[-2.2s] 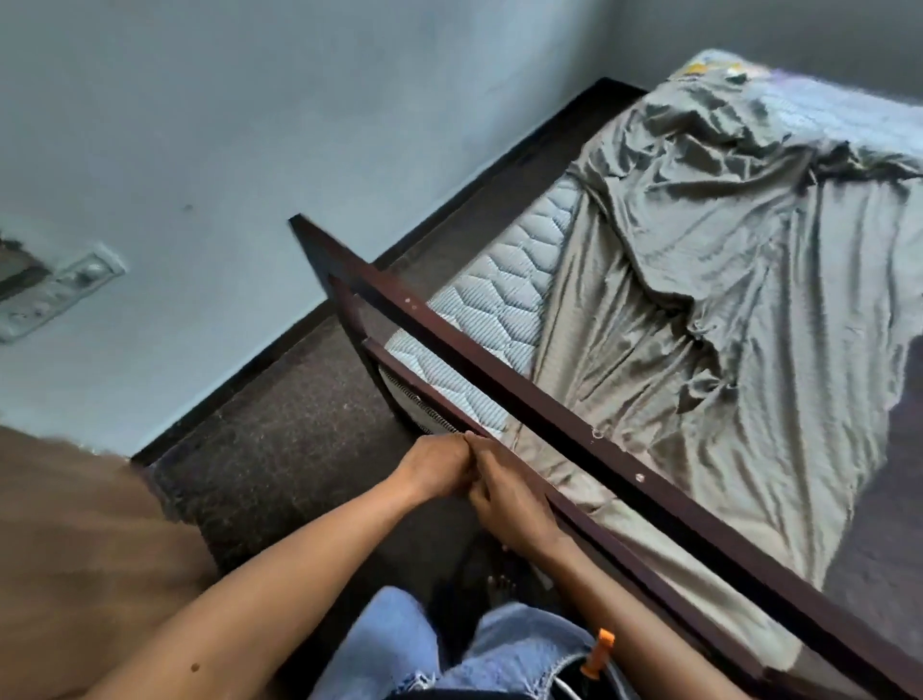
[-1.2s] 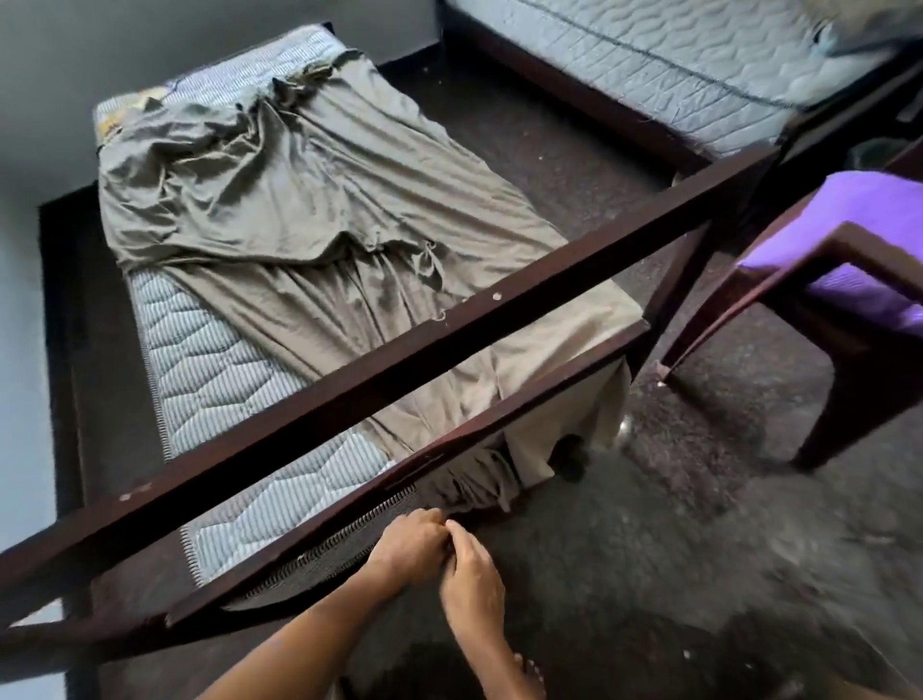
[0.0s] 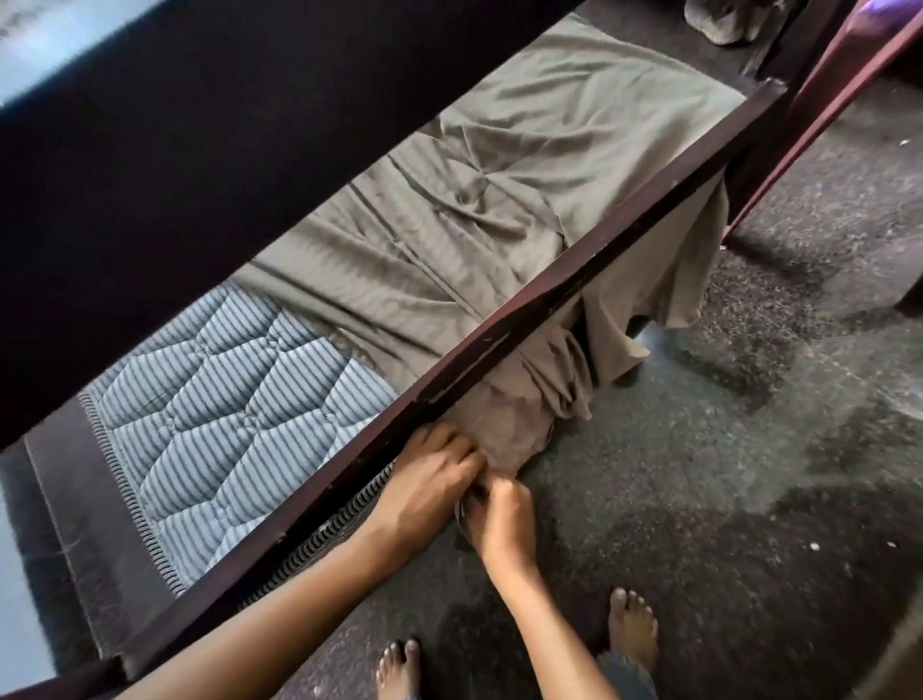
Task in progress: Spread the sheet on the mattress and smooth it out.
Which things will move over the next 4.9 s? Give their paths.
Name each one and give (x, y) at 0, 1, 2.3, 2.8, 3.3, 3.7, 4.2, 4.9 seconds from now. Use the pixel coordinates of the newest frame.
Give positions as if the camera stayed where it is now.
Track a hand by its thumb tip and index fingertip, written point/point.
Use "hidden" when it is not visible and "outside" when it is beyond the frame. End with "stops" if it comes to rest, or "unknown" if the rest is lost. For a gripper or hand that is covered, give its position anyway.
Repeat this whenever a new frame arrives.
grey-beige bed sheet: (476, 224) (423, 282) hidden hidden (428, 279) (414, 293) (413, 290) (407, 284)
left hand: (474, 473)/(477, 464) (446, 517)/(461, 467) (426, 473)/(460, 453) (440, 454)/(476, 442) (326, 422)/(335, 389) (293, 433)/(268, 405) (345, 418)/(327, 405) (283, 433)/(278, 433)
right hand: (470, 486)/(462, 482) (503, 461)/(490, 451) unknown

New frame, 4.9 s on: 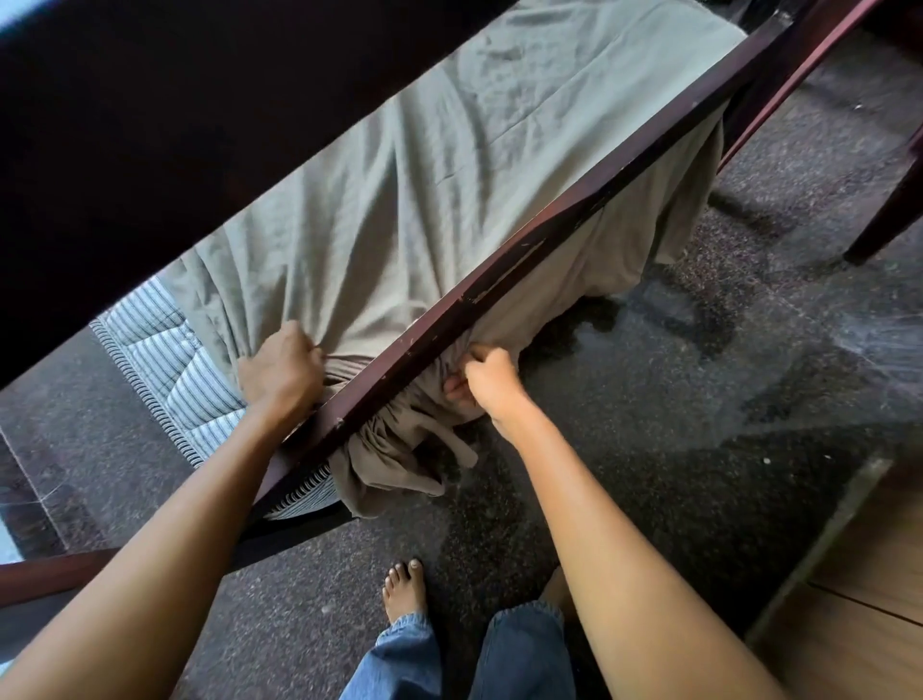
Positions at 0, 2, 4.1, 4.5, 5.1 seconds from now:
grey-beige bed sheet: (440, 195) (339, 61) (258, 44) stops
left hand: (314, 344)/(307, 346) (678, 125)/(741, 109) (289, 588)/(315, 519) unknown
right hand: (465, 365)/(448, 362) (690, 155)/(674, 169) (269, 576)/(329, 518) unknown

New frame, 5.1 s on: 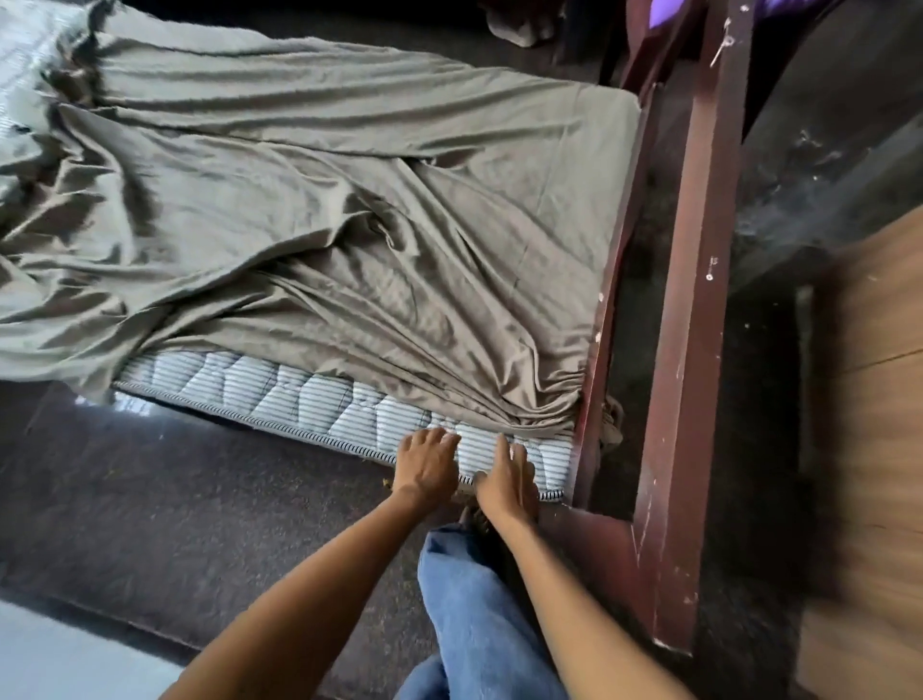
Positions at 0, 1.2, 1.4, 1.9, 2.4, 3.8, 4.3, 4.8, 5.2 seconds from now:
grey-beige bed sheet: (310, 209) (417, 299) (422, 306) (428, 319) (418, 329) (418, 313) (421, 308) (422, 315) (414, 326)
left hand: (449, 454)/(456, 430) (473, 462)/(469, 482) (469, 482)/(461, 501) (456, 487)/(451, 491) (453, 497)/(443, 559) (423, 504)/(430, 542) (429, 484)/(433, 498) (425, 487)/(434, 489) (433, 478)/(436, 491)
right hand: (480, 469)/(500, 435) (499, 535)/(491, 533) (515, 513)/(520, 524) (544, 504)/(532, 504) (534, 508)/(522, 512) (534, 519)/(523, 531) (550, 514)/(540, 511) (531, 519)/(527, 510) (520, 506)/(517, 500)

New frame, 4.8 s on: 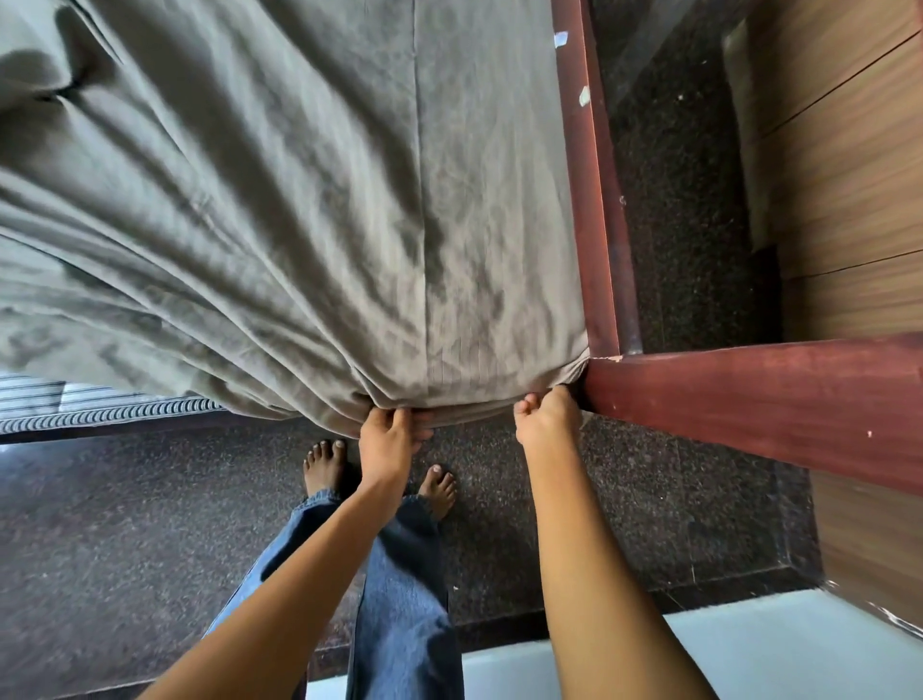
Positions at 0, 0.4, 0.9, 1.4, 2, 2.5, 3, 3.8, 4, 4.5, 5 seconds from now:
grey-beige bed sheet: (296, 180) (291, 204) (247, 168) (207, 158) (167, 178) (195, 199) (166, 180) (166, 180) (110, 166) (42, 132) (43, 137)
left hand: (399, 408)/(412, 405) (403, 392)/(414, 406) (330, 398)/(343, 419) (226, 382)/(257, 406) outside/(82, 359) outside/(7, 426) outside outside outside outside outside
right hand: (549, 393)/(542, 384) (519, 383)/(514, 377) (458, 390)/(445, 388) (291, 418)/(271, 417) (247, 491)/(257, 449) (259, 462)/(268, 454) (258, 484)/(257, 481) outside outside outside outside

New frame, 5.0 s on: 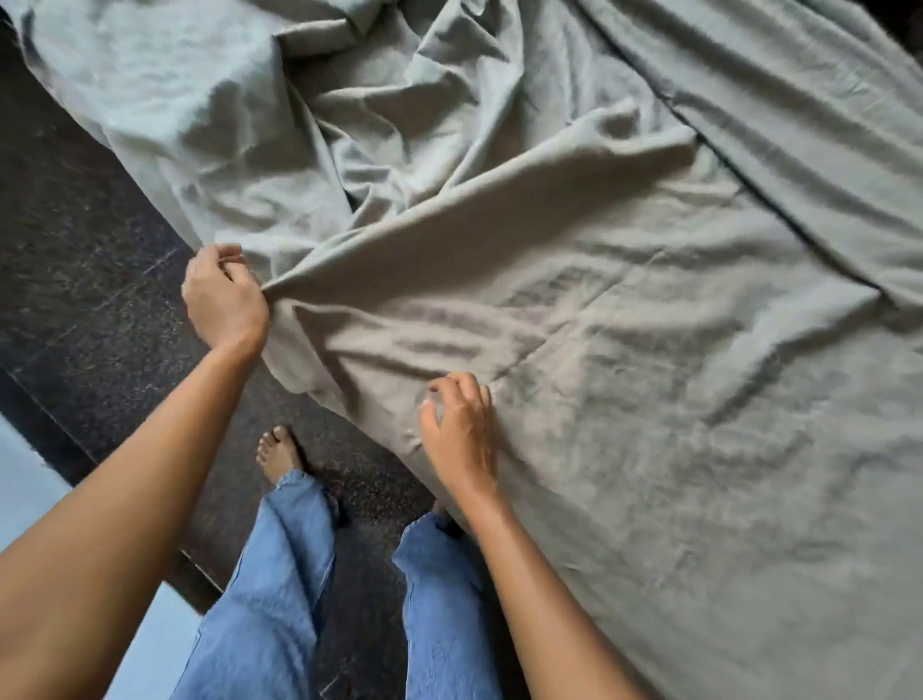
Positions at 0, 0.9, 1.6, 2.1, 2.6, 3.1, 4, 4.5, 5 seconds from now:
grey-beige bed sheet: (620, 303) (540, 233) (537, 203) (502, 176) (456, 188) (405, 138) (379, 88) (387, 155) (330, 115)
left hand: (227, 262)/(234, 250) (45, 106)/(57, 107) (97, 41)/(105, 52) outside outside outside outside outside outside
right hand: (431, 401)/(430, 389) (286, 228)/(290, 201) (266, 73)/(275, 56) outside outside outside outside outside outside

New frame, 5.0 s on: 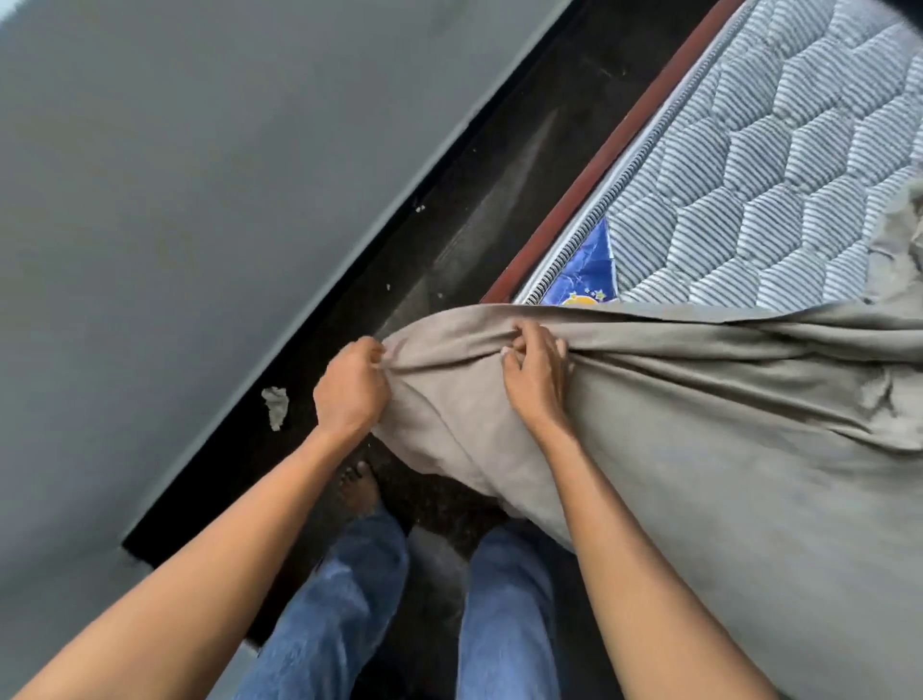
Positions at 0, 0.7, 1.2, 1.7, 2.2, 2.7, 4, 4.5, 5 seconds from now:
grey-beige bed sheet: (736, 462) (861, 471) (895, 453) (920, 391) (917, 358) (896, 351) (850, 297) (902, 234) (908, 209)
left hand: (374, 360)/(383, 348) (638, 313)/(631, 291) (578, 172)/(577, 172) (620, 140)/(638, 135) (666, 185)/(662, 181) (652, 97)/(639, 100) (693, 28)/(674, 34) (763, 43)/(758, 54) (772, 96)/(767, 88)
right hand: (510, 350)/(511, 328) (572, 350)/(563, 343) (638, 374)/(667, 362) (624, 290)/(681, 309) (615, 283)/(670, 310) (618, 270)/(661, 301) (643, 134)/(689, 136) (788, 263)/(812, 306) (718, 108)/(738, 132)

